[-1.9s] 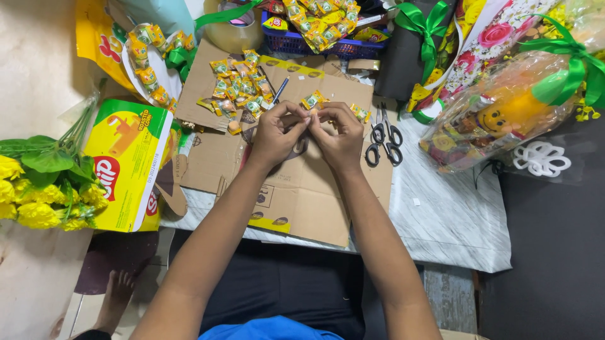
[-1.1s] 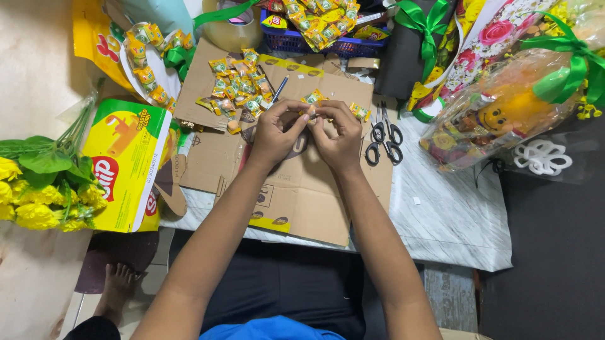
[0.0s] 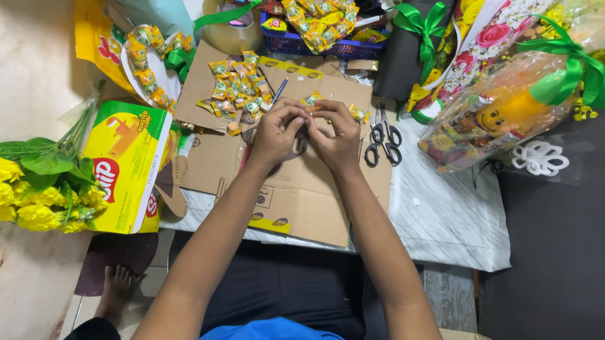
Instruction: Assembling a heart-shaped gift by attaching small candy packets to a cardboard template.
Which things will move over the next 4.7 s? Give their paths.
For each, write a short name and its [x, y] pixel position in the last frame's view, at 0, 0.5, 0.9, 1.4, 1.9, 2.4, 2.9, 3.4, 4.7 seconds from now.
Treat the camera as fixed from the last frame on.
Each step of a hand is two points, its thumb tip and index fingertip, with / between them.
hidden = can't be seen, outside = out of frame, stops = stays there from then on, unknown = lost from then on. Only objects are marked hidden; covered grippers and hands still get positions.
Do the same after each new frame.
left hand: [303, 116]/[308, 116] [303, 112]/[304, 114] [303, 114]/[302, 102] [308, 117]/[307, 111] [305, 116]/[305, 110] [306, 117]/[306, 111] [307, 117]/[307, 111] [305, 116]/[305, 110] [303, 113]/[302, 107]

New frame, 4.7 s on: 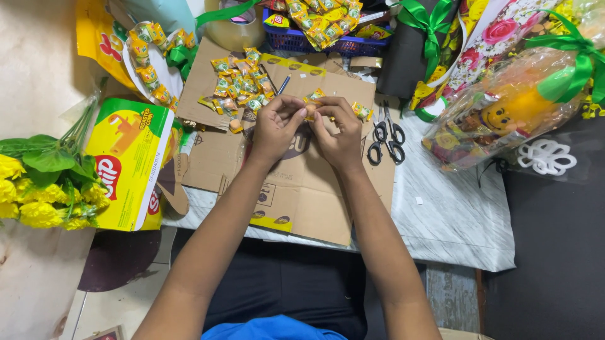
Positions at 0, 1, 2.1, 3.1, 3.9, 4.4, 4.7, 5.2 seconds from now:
small yellow candy packet: [310, 110] [312, 109] [302, 101] [336, 97] [319, 104] [339, 106] [375, 99] [365, 112]
left hand: [306, 110]/[304, 104] [312, 113]/[309, 106] [301, 104]/[303, 93] [308, 110]/[311, 103] [313, 113]/[312, 108] [322, 125]/[315, 109] [337, 158]/[337, 142] [330, 145]/[328, 134]
right hand: [315, 110]/[314, 112] [314, 112]/[312, 104] [320, 113]/[320, 109] [344, 102]/[349, 87] [321, 112]/[327, 97] [352, 105]/[345, 106] [383, 95]/[379, 97] [377, 104]/[374, 107]

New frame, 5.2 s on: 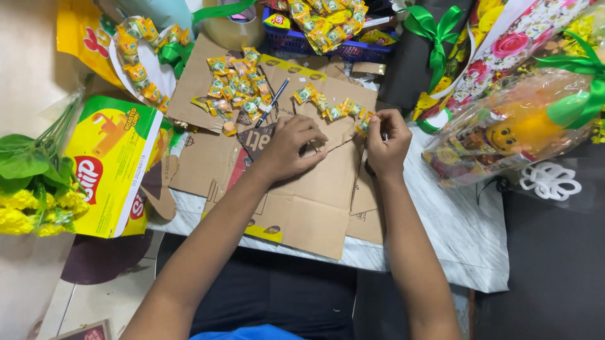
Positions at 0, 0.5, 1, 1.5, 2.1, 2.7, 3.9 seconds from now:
small yellow candy packet: [365, 123] [370, 122] [385, 112] [374, 116] [364, 117] [363, 116] [359, 107]
left hand: [326, 156]/[325, 144] [225, 84]/[232, 79] [355, 112]/[359, 81] [341, 111]/[348, 97] [353, 140]/[347, 103] [361, 132]/[356, 105] [350, 109]/[351, 103]
right hand: [378, 116]/[374, 119] [383, 116]/[377, 118] [398, 109]/[392, 110] [384, 109]/[378, 111] [374, 113]/[375, 104] [376, 110]/[373, 108] [380, 104]/[377, 96]

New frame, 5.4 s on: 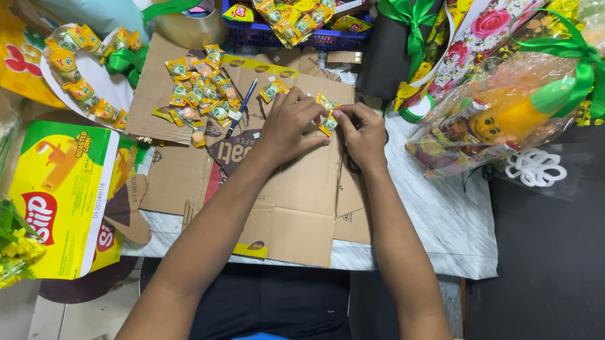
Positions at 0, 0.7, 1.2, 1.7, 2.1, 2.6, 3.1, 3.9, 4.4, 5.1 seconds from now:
small yellow candy packet: [329, 123] [330, 123] [330, 122] [330, 123] [333, 118] [333, 122] [335, 117] stops
left hand: [328, 141]/[326, 117] [328, 141]/[328, 126] [330, 140]/[328, 132] [330, 142]/[325, 136] [328, 128]/[324, 129] [310, 120]/[320, 96] [310, 110]/[316, 84] [314, 110]/[319, 90] stops
right hand: [337, 111]/[334, 108] [335, 112]/[334, 110] [335, 112]/[336, 109] [334, 121]/[332, 115] [330, 123]/[334, 101] [321, 127]/[336, 94] [332, 119]/[343, 93] [332, 117]/[336, 101] [335, 114]/[339, 105] [336, 109]/[335, 104]

